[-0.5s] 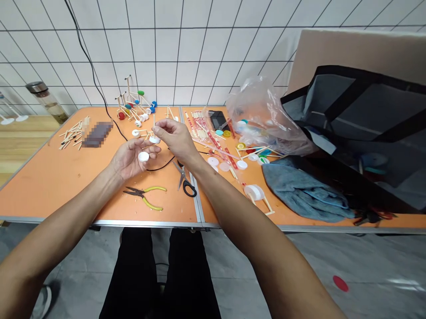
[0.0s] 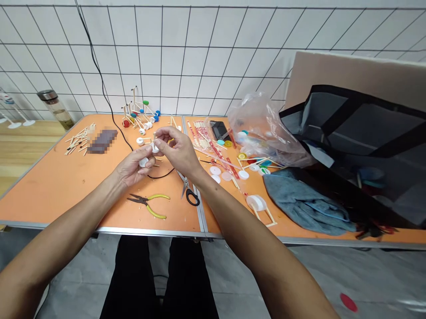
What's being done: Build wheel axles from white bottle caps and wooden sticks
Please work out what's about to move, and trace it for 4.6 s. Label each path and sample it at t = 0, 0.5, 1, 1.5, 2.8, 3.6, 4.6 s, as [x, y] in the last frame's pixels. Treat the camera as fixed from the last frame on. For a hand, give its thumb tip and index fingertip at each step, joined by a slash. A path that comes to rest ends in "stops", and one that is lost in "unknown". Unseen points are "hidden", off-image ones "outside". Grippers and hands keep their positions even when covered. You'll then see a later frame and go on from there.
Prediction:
white bottle cap: [155, 148] [152, 144] [145, 139] [148, 139] [151, 140] [151, 136] [148, 139]
left hand: [159, 145]/[153, 148] [159, 146]/[154, 144] [153, 140]/[148, 133] [155, 141]/[152, 133] [152, 140]/[157, 138] [151, 139]/[150, 130] [156, 144]/[153, 132]
right hand: [153, 139]/[154, 138] [154, 139]/[154, 143] [160, 142]/[158, 145] [154, 143]/[156, 149] stops

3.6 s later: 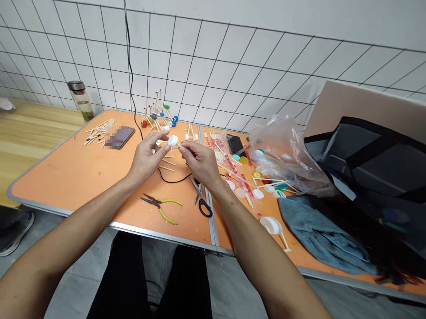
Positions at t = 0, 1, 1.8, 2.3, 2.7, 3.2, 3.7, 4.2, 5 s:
white bottle cap: [172, 141] [169, 143] [170, 145] [170, 148] [170, 148] [171, 148] [157, 136] [162, 138] [165, 138]
wooden stick: [179, 145] [177, 146] [177, 146] [176, 149] [177, 149] [177, 149] [176, 147] [170, 145] [170, 145]
white bottle cap: hidden hidden [152, 159] [153, 160] [153, 161] [154, 161] [144, 152] hidden hidden
left hand: [172, 144]/[172, 134] [178, 149]/[174, 137] [171, 144]/[171, 146] [173, 148]/[169, 149] [173, 145]/[172, 148] [173, 147]/[172, 149] [164, 137]/[158, 139] [169, 140]/[163, 138] [170, 134]/[161, 143]
right hand: [179, 146]/[176, 153] [175, 147]/[173, 154] [174, 147]/[169, 152] [173, 149]/[168, 152] [173, 149]/[167, 152] [171, 150]/[165, 153] [176, 147]/[176, 157] [172, 147]/[168, 150] [170, 149]/[168, 154]

